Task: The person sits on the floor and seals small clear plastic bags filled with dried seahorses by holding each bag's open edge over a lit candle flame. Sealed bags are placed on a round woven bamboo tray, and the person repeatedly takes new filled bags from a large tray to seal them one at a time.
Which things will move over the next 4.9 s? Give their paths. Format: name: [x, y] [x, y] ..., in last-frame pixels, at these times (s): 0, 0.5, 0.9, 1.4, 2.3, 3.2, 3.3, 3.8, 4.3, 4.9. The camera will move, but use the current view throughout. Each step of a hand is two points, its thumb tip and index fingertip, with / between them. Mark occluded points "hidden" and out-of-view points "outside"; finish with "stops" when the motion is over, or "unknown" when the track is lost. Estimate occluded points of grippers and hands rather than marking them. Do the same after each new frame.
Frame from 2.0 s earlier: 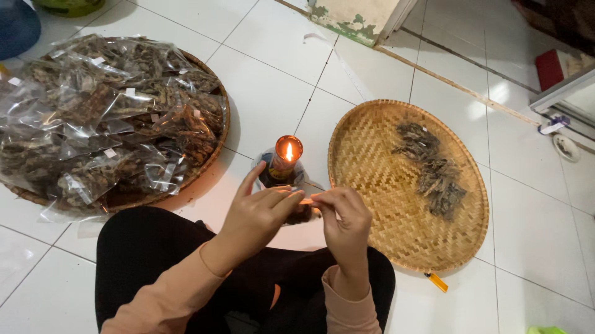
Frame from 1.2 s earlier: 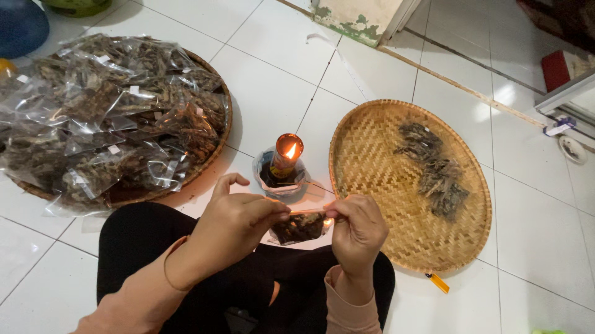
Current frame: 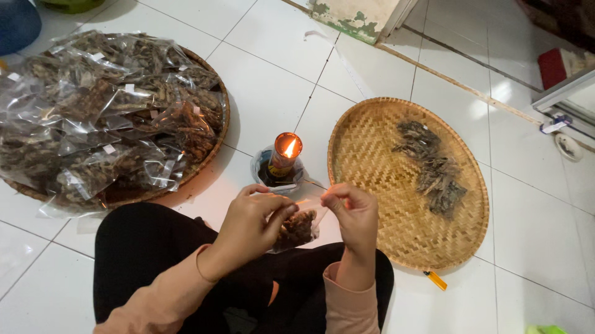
small clear plastic bag of dried seahorses: [297, 227] [279, 207] [277, 210] [271, 207] [275, 203] [282, 199] [281, 199] [279, 202] [278, 202] [283, 200]
left hand: [293, 209]/[292, 207] [272, 179]/[274, 181] [255, 187]/[255, 188] [245, 182]/[247, 185] [250, 174]/[252, 178] [257, 170]/[259, 174] [259, 169]/[262, 173] [272, 171]/[270, 170] [267, 172]/[266, 173] [271, 168]/[271, 169]
right hand: [323, 195]/[324, 197] [299, 175]/[294, 173] [292, 174]/[289, 172] [290, 171]/[287, 169] [296, 168]/[295, 168] [304, 166]/[303, 165] [305, 166]/[305, 165] [298, 166]/[296, 166] [294, 166]/[292, 169] [304, 164]/[303, 164]

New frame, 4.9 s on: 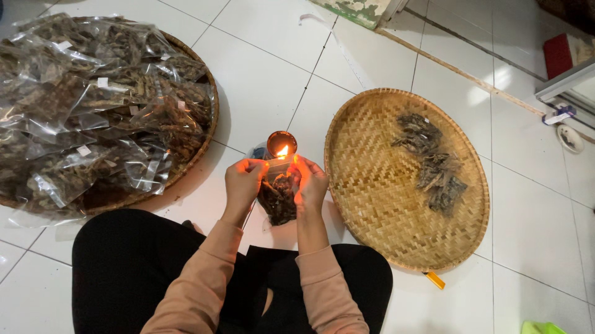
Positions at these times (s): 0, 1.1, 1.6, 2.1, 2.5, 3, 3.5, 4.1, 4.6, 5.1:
small clear plastic bag of dried seahorses: [278, 197] [280, 194] [285, 193] [287, 193] [290, 193] [292, 191] [280, 191] [285, 190] [297, 190] [304, 190]
left hand: [264, 164]/[264, 165] [265, 164]/[266, 165] [268, 163]/[269, 164] [269, 164]/[272, 164] [271, 163]/[274, 163] [271, 166]/[275, 165] [255, 167]/[257, 170] [264, 165]/[264, 166] [274, 163]/[277, 163] [283, 163]/[287, 163]
right hand: [299, 159]/[298, 159] [303, 158]/[302, 159] [308, 157]/[307, 157] [312, 157]/[312, 157] [316, 157]/[316, 157] [319, 156]/[319, 158] [305, 156]/[303, 157] [310, 155]/[310, 156] [324, 156]/[324, 157] [333, 157]/[333, 159]

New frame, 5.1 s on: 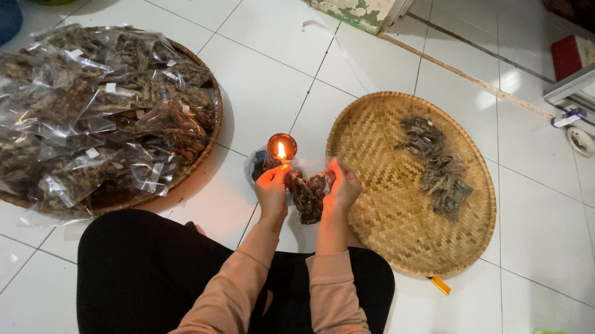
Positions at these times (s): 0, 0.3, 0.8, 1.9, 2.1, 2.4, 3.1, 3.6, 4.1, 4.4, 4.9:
small clear plastic bag of dried seahorses: [307, 193] [308, 192] [301, 192] [288, 194] [292, 193] [298, 192] [307, 191] [291, 192] [276, 195] [269, 198] [266, 204]
left hand: [286, 166]/[290, 166] [285, 167]/[289, 167] [275, 168]/[279, 167] [260, 170]/[263, 170] [267, 168]/[269, 167] [274, 166]/[277, 165] [284, 165]/[288, 165] [266, 167]/[268, 166] [247, 173]/[253, 176] [238, 178]/[242, 180] [232, 199]/[223, 180]
right hand: [336, 160]/[336, 162] [338, 159]/[338, 161] [327, 159]/[327, 160] [313, 156]/[312, 157] [318, 158]/[318, 160] [325, 157]/[325, 159] [335, 158]/[333, 160] [317, 157]/[316, 158] [300, 160]/[298, 158] [291, 162]/[288, 162] [296, 172]/[295, 170]

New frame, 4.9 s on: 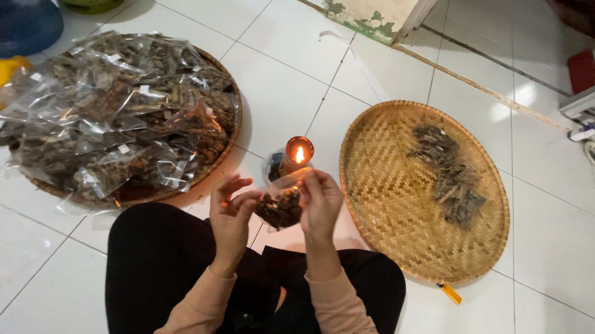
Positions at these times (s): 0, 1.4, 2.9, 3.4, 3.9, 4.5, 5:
small clear plastic bag of dried seahorses: [280, 205] [250, 224] hidden hidden hidden hidden [22, 253]
small clear plastic bag of dried seahorses: [463, 206] [463, 206] [463, 206] [482, 226] [478, 229] [402, 227] [324, 244]
left hand: [248, 199]/[240, 181] [236, 201]/[243, 194] [209, 199]/[202, 165] [207, 186]/[187, 147] unknown
right hand: [310, 176]/[309, 173] [278, 196]/[287, 182] [445, 231]/[472, 223] [503, 226]/[505, 223] [519, 241]/[519, 231] [439, 231]/[443, 222] [358, 238]/[366, 212]

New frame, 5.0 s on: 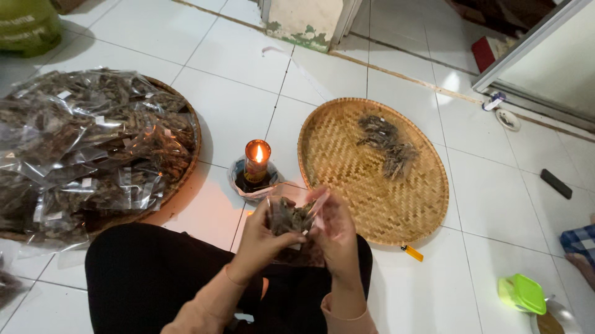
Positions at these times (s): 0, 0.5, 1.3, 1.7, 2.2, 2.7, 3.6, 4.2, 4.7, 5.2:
small clear plastic bag of dried seahorses: [291, 223] [284, 229] [290, 238] [290, 236] [290, 236] [290, 226] [301, 239] [304, 240] [292, 228] [277, 230]
left hand: [304, 236]/[291, 205] [289, 209]/[282, 207] [287, 218]/[285, 213] [276, 208]/[280, 206] [291, 236]/[288, 204] [281, 219]/[280, 215] [276, 207]/[269, 196] [288, 215]/[295, 200] [276, 207]/[275, 193] [261, 215]/[257, 211]
right hand: [321, 216]/[325, 194] [321, 211]/[310, 201] [316, 210]/[311, 211] [321, 203]/[314, 201] [328, 207]/[325, 194] [310, 210]/[303, 200] [334, 202]/[340, 192] [334, 212]/[334, 206] [321, 212]/[325, 198] [312, 211]/[313, 211]

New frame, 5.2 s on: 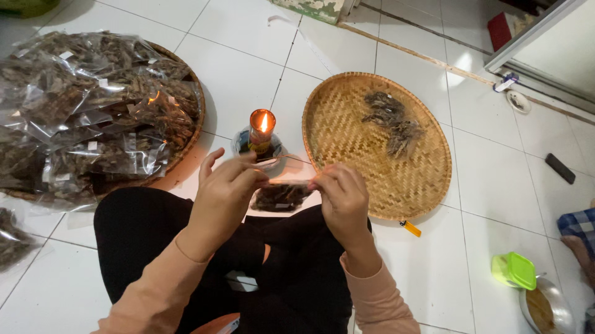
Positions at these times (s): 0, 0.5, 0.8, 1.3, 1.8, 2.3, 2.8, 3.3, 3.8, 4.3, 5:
small clear plastic bag of dried seahorses: [281, 195] [293, 222] [294, 225] [302, 223] [298, 228] [298, 230] [296, 229] [295, 235] [291, 225] [260, 198] [265, 191]
left hand: [265, 183]/[261, 178] [288, 207]/[291, 196] [290, 221]/[293, 212] [276, 222]/[282, 218] [279, 234]/[255, 228] [293, 231]/[289, 215] [283, 224]/[285, 213] [280, 231]/[284, 225] [277, 208]/[276, 208] [247, 165]/[248, 167] [257, 156]/[256, 156]
right hand: [315, 181]/[316, 181] [308, 205]/[307, 201] [312, 214]/[304, 206] [333, 213]/[328, 210] [332, 211]/[330, 211] [313, 210]/[312, 208] [309, 209]/[310, 205] [315, 220]/[312, 217] [316, 202]/[307, 201] [276, 163]/[269, 162] [267, 155]/[263, 156]

